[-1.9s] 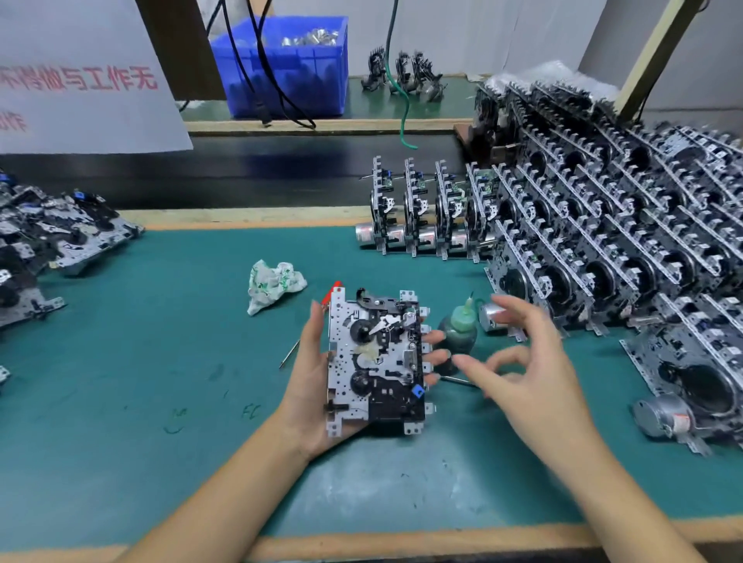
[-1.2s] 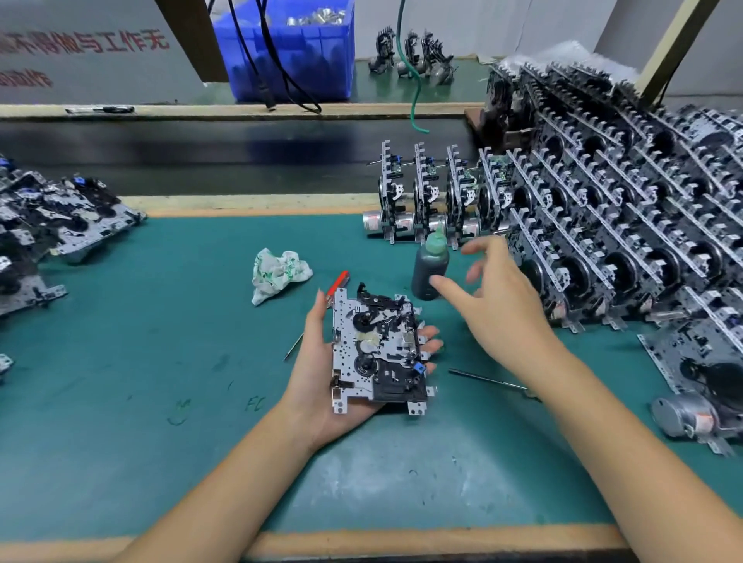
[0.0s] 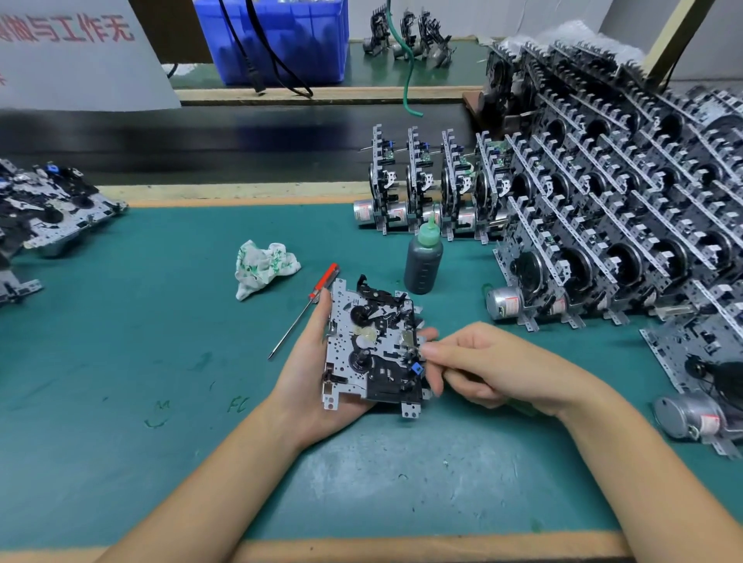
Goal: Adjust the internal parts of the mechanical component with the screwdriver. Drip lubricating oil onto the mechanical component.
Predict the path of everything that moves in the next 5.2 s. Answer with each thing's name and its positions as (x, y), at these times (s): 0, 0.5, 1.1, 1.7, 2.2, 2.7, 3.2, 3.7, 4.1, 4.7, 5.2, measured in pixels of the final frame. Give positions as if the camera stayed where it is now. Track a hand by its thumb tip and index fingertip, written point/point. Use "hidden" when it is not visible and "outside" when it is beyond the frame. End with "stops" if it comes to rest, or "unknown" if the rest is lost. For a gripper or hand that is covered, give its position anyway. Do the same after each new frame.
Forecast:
metal cassette mechanism with motor: (374, 347) (373, 347) (376, 347) (378, 347) (368, 329) (369, 330) (363, 337) (366, 343) (366, 345) (365, 342) (361, 340)
dark oil bottle with green nozzle: (423, 261) (423, 261) (423, 261) (423, 261) (423, 261) (423, 261) (423, 261) (423, 263) (489, 221) (487, 276) (487, 278)
green-handled screwdriver: (493, 391) (482, 390) (494, 400) (494, 396) (488, 376) (491, 370) (457, 316) (416, 388) stops
left hand: (335, 287)/(413, 315) (337, 285)/(415, 315) (335, 290)/(411, 314) (334, 289)/(415, 316) (312, 282)/(402, 295) (327, 278)/(401, 298) (326, 280)/(405, 300) (337, 289)/(408, 309) (341, 289)/(408, 312) (338, 287)/(407, 308) (333, 289)/(402, 304)
right hand: (415, 346)/(431, 393) (409, 353)/(433, 405) (407, 347)/(468, 395) (406, 347)/(470, 397) (428, 323)/(450, 363) (435, 318)/(448, 364) (443, 304)/(446, 290) (408, 280)/(425, 259) (477, 234)/(477, 216) (499, 237)/(476, 267) (494, 239)/(481, 275)

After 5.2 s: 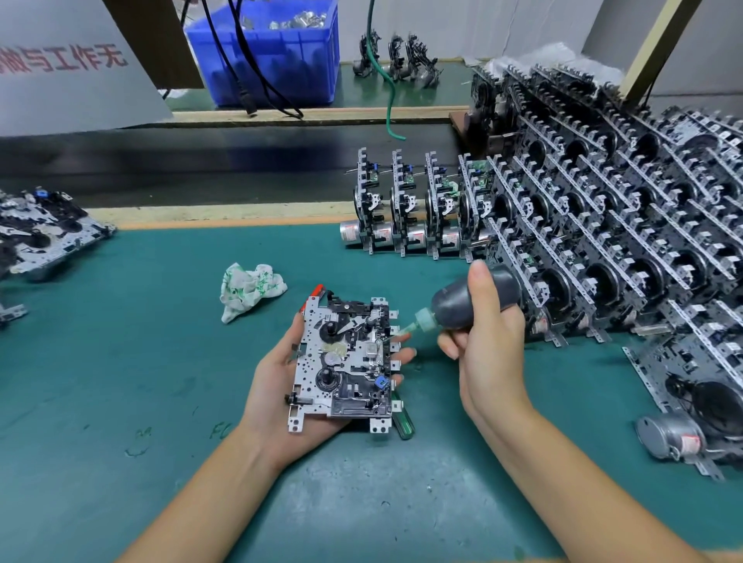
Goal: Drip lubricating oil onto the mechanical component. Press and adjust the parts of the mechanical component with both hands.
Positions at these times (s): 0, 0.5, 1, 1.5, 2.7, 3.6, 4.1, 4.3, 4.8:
metal cassette mechanism with motor: (345, 362) (345, 362) (347, 363) (347, 372) (394, 412) (400, 415) (400, 422) (401, 418) (398, 416)
dark oil bottle with green nozzle: (467, 301) (463, 301) (431, 275) (420, 298) stops
left hand: (317, 312)/(386, 325) (321, 310)/(386, 326) (317, 311)/(388, 328) (318, 302)/(404, 335) (390, 480)/(311, 462) (402, 507)/(311, 471) (380, 508)/(316, 497) (370, 478)/(307, 489) (387, 477)/(314, 482)
right hand: (473, 262)/(461, 297) (468, 264)/(454, 296) (424, 277)/(444, 272) (428, 302)/(444, 271) (421, 469)/(467, 445) (425, 467)/(479, 465) (434, 470)/(488, 465) (429, 495)/(488, 471) (422, 494)/(488, 474)

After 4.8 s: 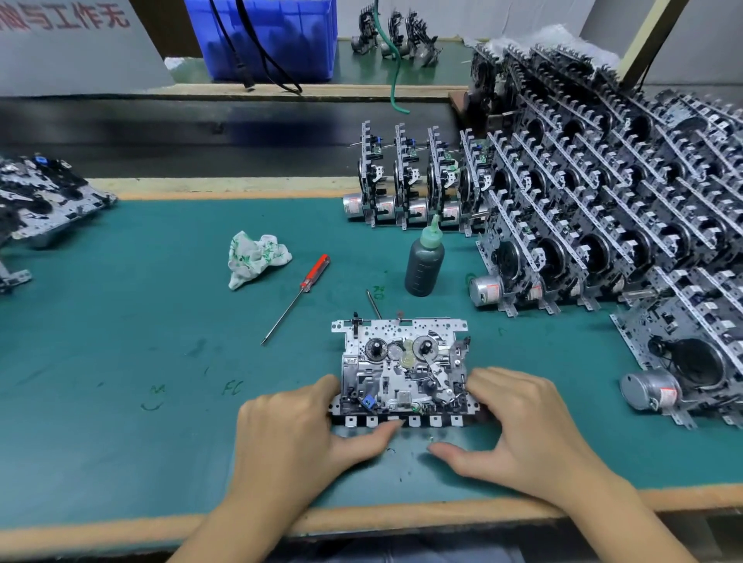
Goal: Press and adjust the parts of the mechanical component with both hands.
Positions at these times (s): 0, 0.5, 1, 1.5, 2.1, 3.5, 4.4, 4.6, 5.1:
metal cassette mechanism with motor: (403, 371) (407, 378) (407, 378) (407, 377) (412, 387) (411, 384) (411, 397) (412, 397) (419, 395)
left hand: (393, 425)/(324, 431) (398, 461)/(329, 432) (379, 435)/(320, 435) (398, 427)/(322, 439) (407, 461)/(329, 447) (408, 437)/(323, 438) (361, 361)/(332, 386) (440, 382)/(427, 356) (456, 374)/(452, 365)
right hand: (425, 440)/(486, 421) (429, 430)/(492, 421) (428, 443)/(492, 426) (431, 429)/(491, 429) (435, 434)/(501, 427) (438, 422)/(498, 431) (456, 411)/(476, 394) (437, 423)/(438, 382) (439, 416)/(433, 370)

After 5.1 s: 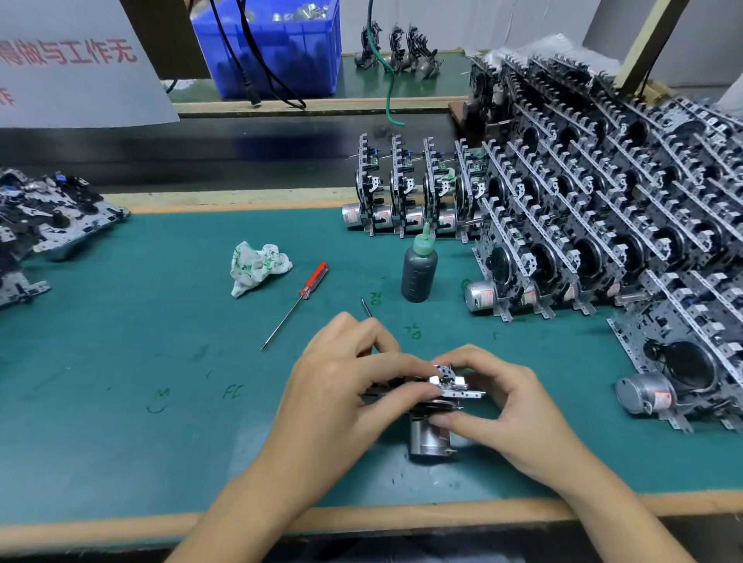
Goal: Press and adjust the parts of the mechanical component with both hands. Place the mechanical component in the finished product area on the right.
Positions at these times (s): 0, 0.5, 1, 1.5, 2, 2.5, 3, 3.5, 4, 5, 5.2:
metal cassette mechanism with motor: (406, 397) (408, 398) (408, 398) (409, 397) (405, 394) (406, 396) (407, 395) (400, 398) (581, 391) (626, 349) (618, 346)
left hand: (440, 376)/(439, 367) (439, 374)/(446, 368) (443, 374)/(449, 372) (444, 375)/(448, 371) (445, 374)/(452, 368) (441, 376)/(447, 371) (448, 383)/(449, 375) (380, 391)/(383, 355) (561, 321)/(560, 315) (597, 313)/(615, 257) (513, 317)/(523, 309)
right hand: (427, 418)/(421, 373) (429, 417)/(421, 375) (441, 416)/(431, 375) (442, 431)/(434, 371) (420, 420)/(418, 374) (455, 422)/(455, 391) (459, 420)/(456, 397) (410, 392)/(445, 378) (603, 377)/(685, 417) (634, 288)/(677, 324) (522, 297)/(540, 320)

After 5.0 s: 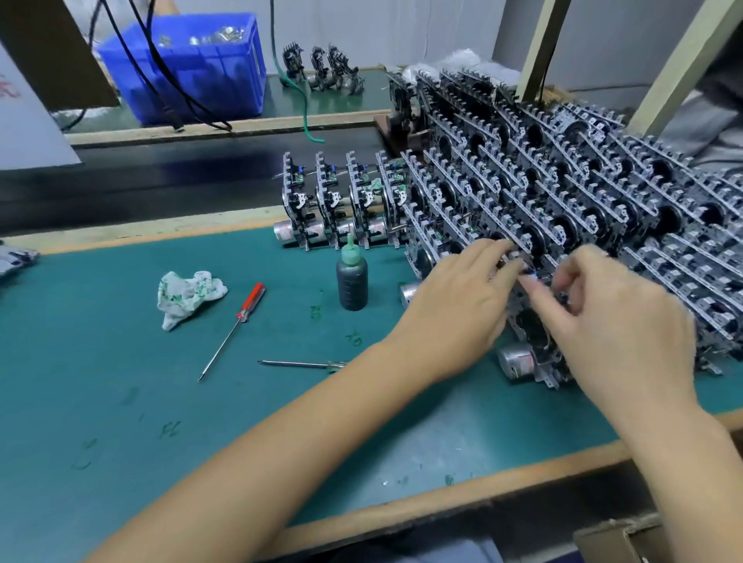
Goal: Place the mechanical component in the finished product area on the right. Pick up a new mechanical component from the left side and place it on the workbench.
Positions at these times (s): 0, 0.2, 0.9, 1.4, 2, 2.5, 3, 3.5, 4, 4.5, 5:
metal cassette mechanism with motor: hidden hidden outside outside outside (317, 396) (339, 449) (320, 422) (319, 421) (322, 419) (313, 430)
left hand: (508, 299)/(517, 247) (434, 312)/(442, 304) outside outside outside (276, 410)/(318, 391) (293, 462)/(302, 384) (272, 426)/(299, 357) (318, 488)/(297, 353) (331, 489)/(302, 350) (341, 519)/(307, 347)
right hand: (531, 273)/(568, 299) (430, 293)/(451, 312) outside outside (47, 292)/(29, 280) (395, 385)/(370, 380) (423, 397)/(377, 407) (394, 381)/(363, 385) (391, 379)/(360, 386) (394, 381)/(362, 386) (347, 490)/(323, 358)

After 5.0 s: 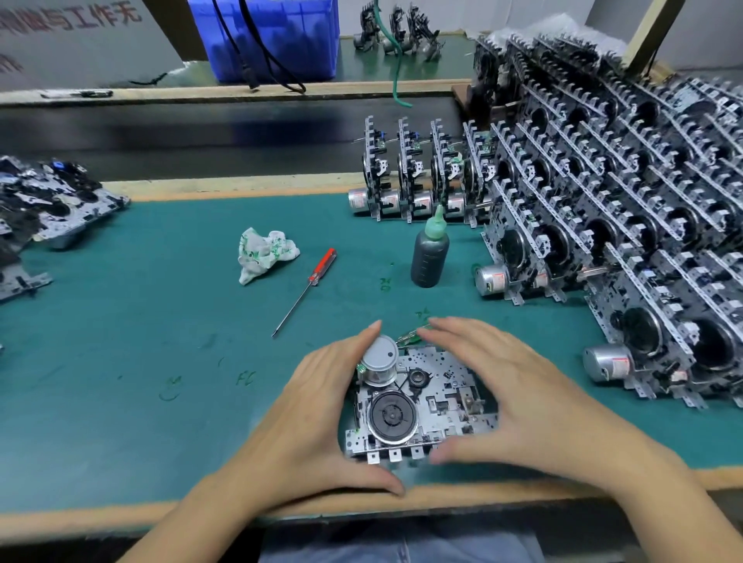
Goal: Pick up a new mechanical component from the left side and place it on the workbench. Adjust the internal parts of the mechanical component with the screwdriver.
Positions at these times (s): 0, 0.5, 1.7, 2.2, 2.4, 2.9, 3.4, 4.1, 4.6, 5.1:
metal cassette mechanism with motor: (420, 402) (414, 403) (335, 286) (362, 307) (362, 306) (363, 306) (365, 307) (367, 302) (366, 300) (355, 305)
green-handled screwdriver: (404, 340) (404, 340) (385, 367) (458, 339) (461, 347) (451, 350) (464, 359) (476, 341) (480, 334) hidden
left hand: (415, 492)/(391, 317) (413, 472)/(388, 320) (280, 233)/(373, 246) (336, 252)/(394, 277) (337, 251)/(398, 280) (337, 251)/(396, 279) (336, 248)/(396, 280) (315, 247)/(396, 272) (322, 251)/(402, 279) (327, 253)/(395, 273)
right hand: (427, 465)/(404, 331) (427, 443)/(393, 323) (377, 364)/(388, 366) (403, 302)/(407, 336) (399, 304)/(405, 356) (392, 309)/(415, 356) (393, 306)/(439, 351) (422, 287)/(431, 324) (439, 288)/(436, 308) (421, 268)/(451, 221)

